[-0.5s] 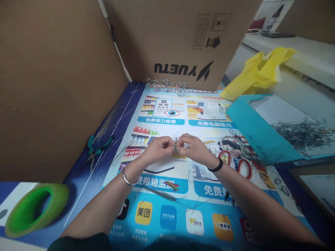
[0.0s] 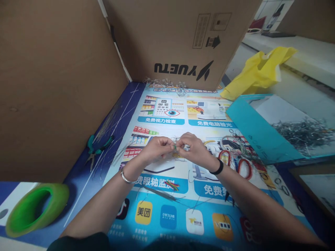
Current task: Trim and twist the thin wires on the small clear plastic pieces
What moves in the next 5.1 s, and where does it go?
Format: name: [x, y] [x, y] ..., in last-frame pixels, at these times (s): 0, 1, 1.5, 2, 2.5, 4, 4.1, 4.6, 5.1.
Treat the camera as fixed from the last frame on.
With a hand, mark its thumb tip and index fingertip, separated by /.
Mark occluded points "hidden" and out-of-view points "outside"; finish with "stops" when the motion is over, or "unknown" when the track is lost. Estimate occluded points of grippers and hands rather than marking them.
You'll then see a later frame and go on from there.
left hand: [176, 148]/[174, 151] [172, 150]/[174, 152] [170, 148]/[171, 150] [171, 146]/[171, 148] [170, 146]/[170, 148] [169, 151]/[171, 148] [169, 151]/[172, 150] [171, 146]/[172, 145] [171, 141]/[170, 140]
right hand: [180, 148]/[179, 150] [181, 148]/[181, 151] [184, 148]/[182, 150] [182, 146]/[180, 144] [182, 146]/[180, 149] [223, 128]/[219, 130] [234, 126]/[229, 128] [263, 143]/[263, 148] [276, 174]/[275, 178]

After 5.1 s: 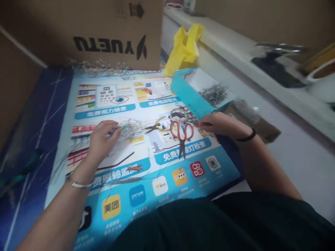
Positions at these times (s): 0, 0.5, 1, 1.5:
small bundle of colored wires: [135, 169] [135, 169] [131, 166] [131, 157]
right hand: [200, 126]/[201, 129] [144, 166]/[142, 165] [136, 164]/[140, 166] [141, 156]/[139, 159]

